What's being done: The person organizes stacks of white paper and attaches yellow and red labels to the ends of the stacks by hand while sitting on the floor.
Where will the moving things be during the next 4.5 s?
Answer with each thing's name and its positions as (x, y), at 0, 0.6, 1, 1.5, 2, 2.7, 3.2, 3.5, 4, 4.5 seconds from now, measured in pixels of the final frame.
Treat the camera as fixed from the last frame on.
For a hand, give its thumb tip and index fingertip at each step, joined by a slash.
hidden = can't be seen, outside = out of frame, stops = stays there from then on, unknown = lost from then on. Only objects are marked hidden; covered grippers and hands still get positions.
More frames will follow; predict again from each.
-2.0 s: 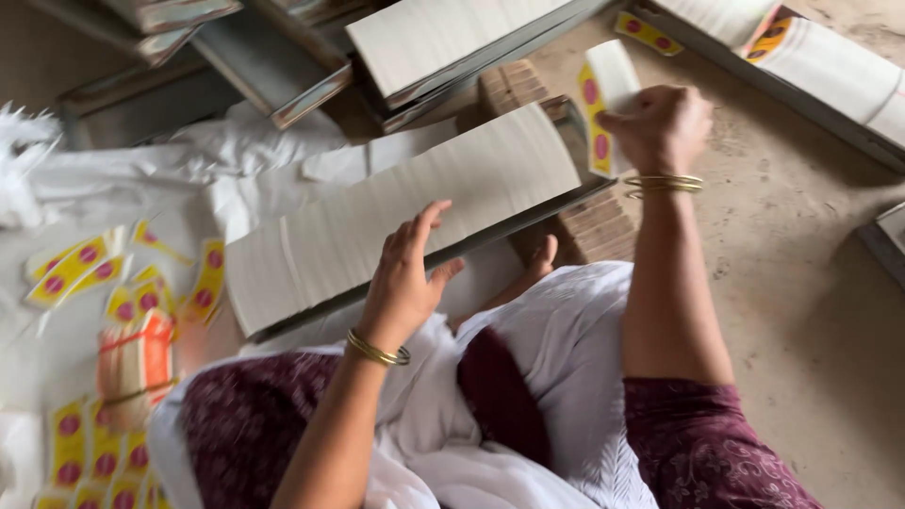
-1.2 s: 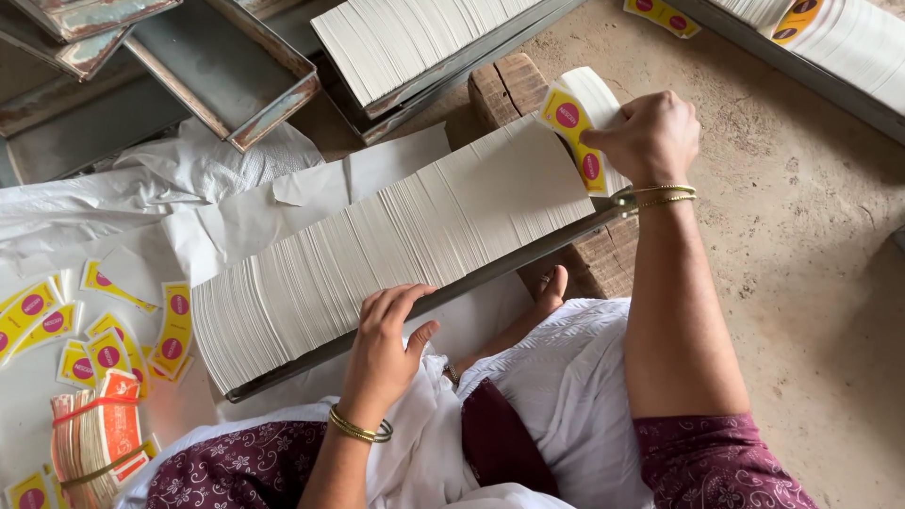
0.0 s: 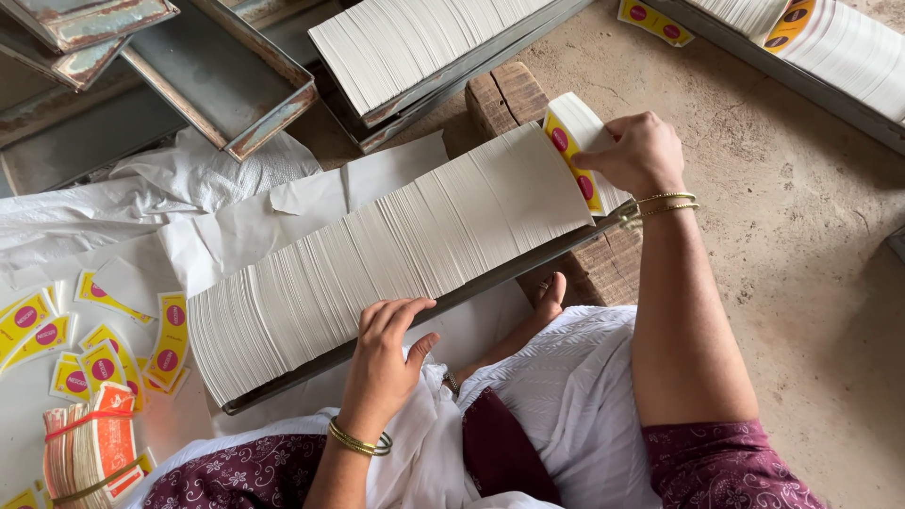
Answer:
left hand: (441, 335)/(429, 300) (460, 312)/(455, 286) (591, 215)/(585, 176) (603, 209)/(584, 148) (596, 198)/(547, 129) (584, 197)/(548, 133) (588, 184)/(536, 107) (580, 185)/(544, 123) (595, 142)/(583, 113) (617, 215)/(630, 145)
right hand: (576, 163)/(600, 145) (572, 154)/(593, 128) (597, 139)/(615, 127) (591, 137)/(605, 125) (582, 146)/(598, 129) (583, 153)/(597, 126) (578, 145)/(582, 128) (583, 135)/(583, 113) (609, 172)/(607, 150) (608, 171)/(606, 159)

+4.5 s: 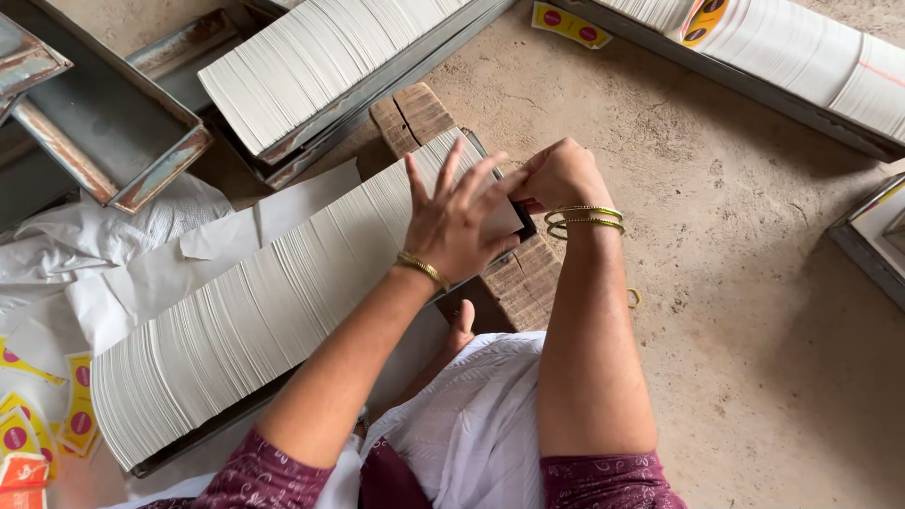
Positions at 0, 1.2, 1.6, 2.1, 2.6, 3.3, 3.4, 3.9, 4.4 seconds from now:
left hand: (521, 239)/(523, 168) (527, 225)/(529, 158) (505, 174)/(484, 130) (446, 205)/(409, 160) (315, 245)/(287, 231) (296, 196)/(291, 204) (301, 245)/(272, 227) (223, 279)/(213, 275) (127, 262)/(98, 239)
right hand: (516, 192)/(515, 179) (523, 202)/(518, 184) (512, 200)/(502, 180) (507, 191)/(499, 178) (509, 190)/(501, 177) (528, 186)/(516, 181) (533, 185)/(522, 178) (532, 183)/(524, 178) (545, 185)/(537, 179)

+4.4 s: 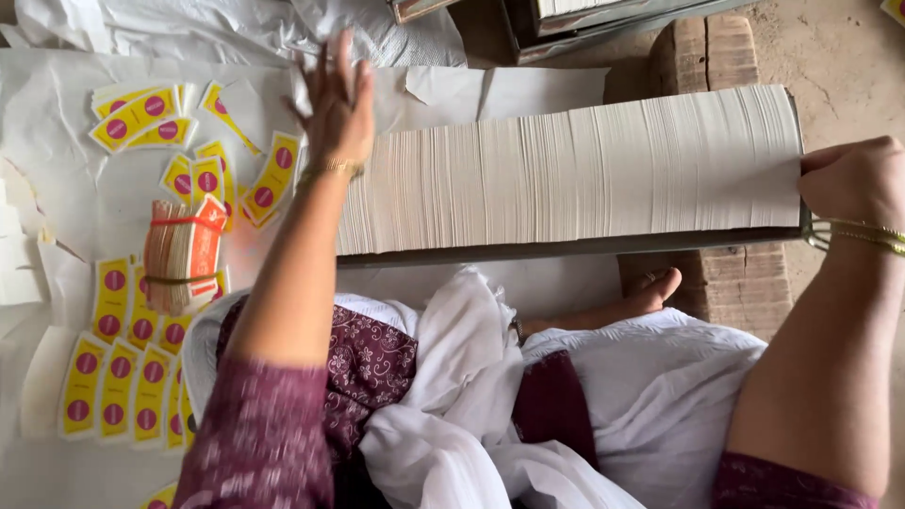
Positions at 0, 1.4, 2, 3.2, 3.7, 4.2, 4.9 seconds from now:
thin stack of yellow labels with pink dots: (136, 117) (136, 117) hidden (175, 116) (162, 130) (84, 147) outside
left hand: (367, 67)/(344, 29) (505, 274)/(536, 206) (810, 145)/(830, 76) (195, 146)/(170, 84) (180, 167)/(171, 102) (119, 152)/(108, 132) outside/(147, 505)
right hand: (807, 182)/(800, 171) (805, 184)/(802, 173) (786, 169)/(785, 157) unknown

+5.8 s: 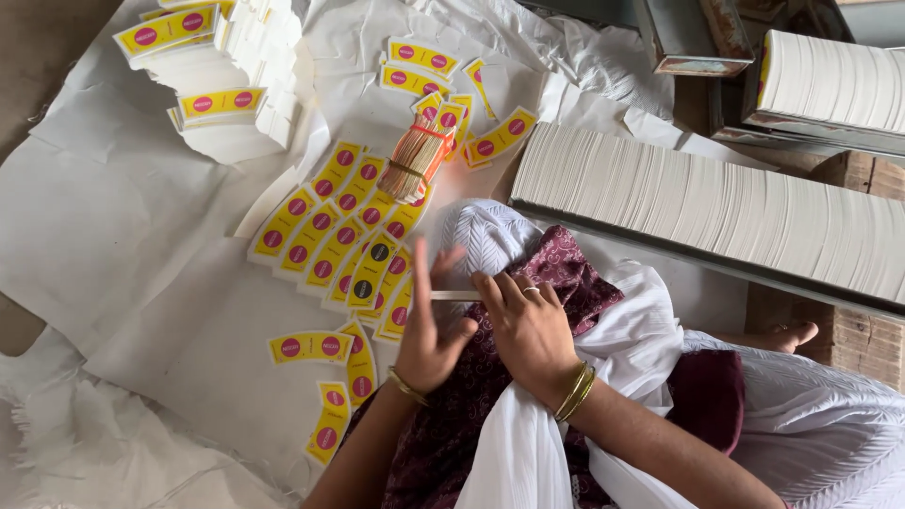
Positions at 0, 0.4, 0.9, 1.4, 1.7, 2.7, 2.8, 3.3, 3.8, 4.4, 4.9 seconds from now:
thin stack of yellow labels with pink dots: (460, 296) (491, 295) (563, 294) (587, 280) (593, 272) (616, 362) (611, 372) (466, 301) (463, 304) (463, 299) (446, 308)
left hand: (458, 308)/(397, 238) (472, 295)/(476, 277) (542, 255)/(561, 239) (409, 83)/(422, 45) (409, 82)/(416, 52) (621, 344)/(668, 352) (604, 348)/(660, 352) (425, 308)/(417, 276) (429, 327)/(411, 278) (406, 306)/(415, 270) (397, 297)/(412, 270)
right hand: (498, 310)/(484, 272) (494, 330)/(498, 293) (538, 305)/(527, 301) (579, 272)/(566, 277) (582, 261)/(565, 267) (673, 333)/(581, 316) (633, 369)/(561, 342) (504, 318)/(485, 288) (491, 316)/(477, 287) (509, 309)/(512, 287) (469, 319)/(464, 286)

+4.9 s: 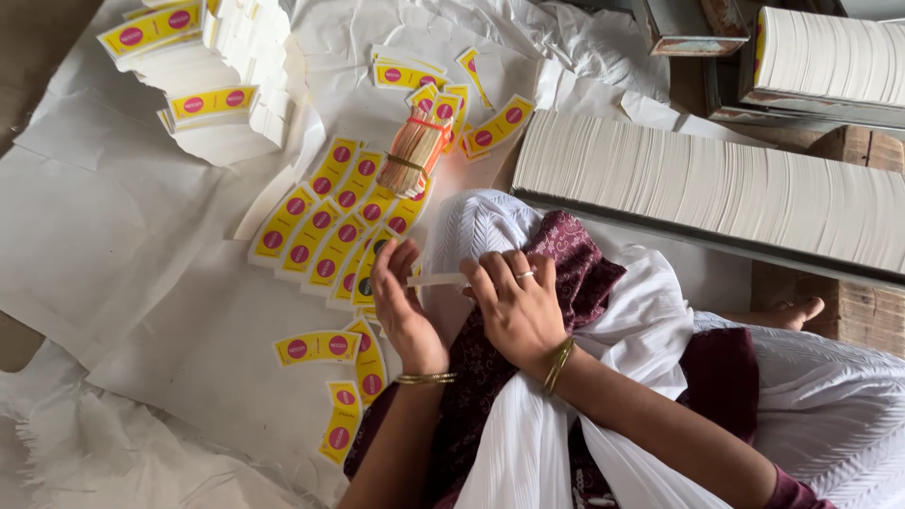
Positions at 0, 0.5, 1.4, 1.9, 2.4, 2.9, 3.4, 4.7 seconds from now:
thin stack of yellow labels with pink dots: (450, 280) (453, 276) (538, 269) outside outside outside outside (904, 205)
left hand: (399, 271)/(411, 244) (418, 272)/(396, 222) (503, 260)/(526, 250) (864, 211)/(890, 164) outside outside outside outside
right hand: (474, 291)/(467, 257) (467, 287)/(467, 250) (581, 287)/(578, 255) outside outside outside outside (902, 215)/outside

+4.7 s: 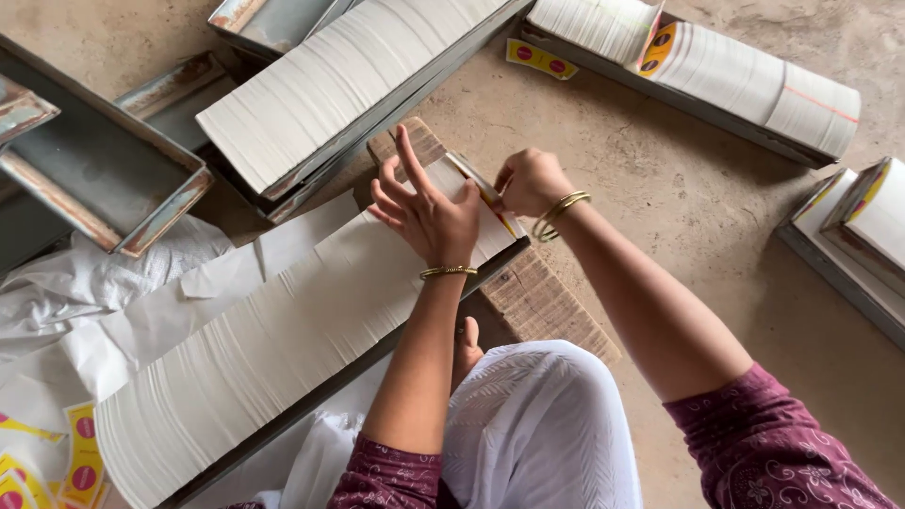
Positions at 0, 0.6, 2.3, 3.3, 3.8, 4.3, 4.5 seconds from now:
small batch of yellow labels with pink dots: outside outside outside (10, 448) (0, 449) outside outside
left hand: (470, 187)/(398, 130) (470, 166)/(390, 132) outside (18, 454)/(3, 413) (23, 469)/outside outside outside
right hand: (492, 207)/(501, 195) (455, 164)/(467, 163) unknown

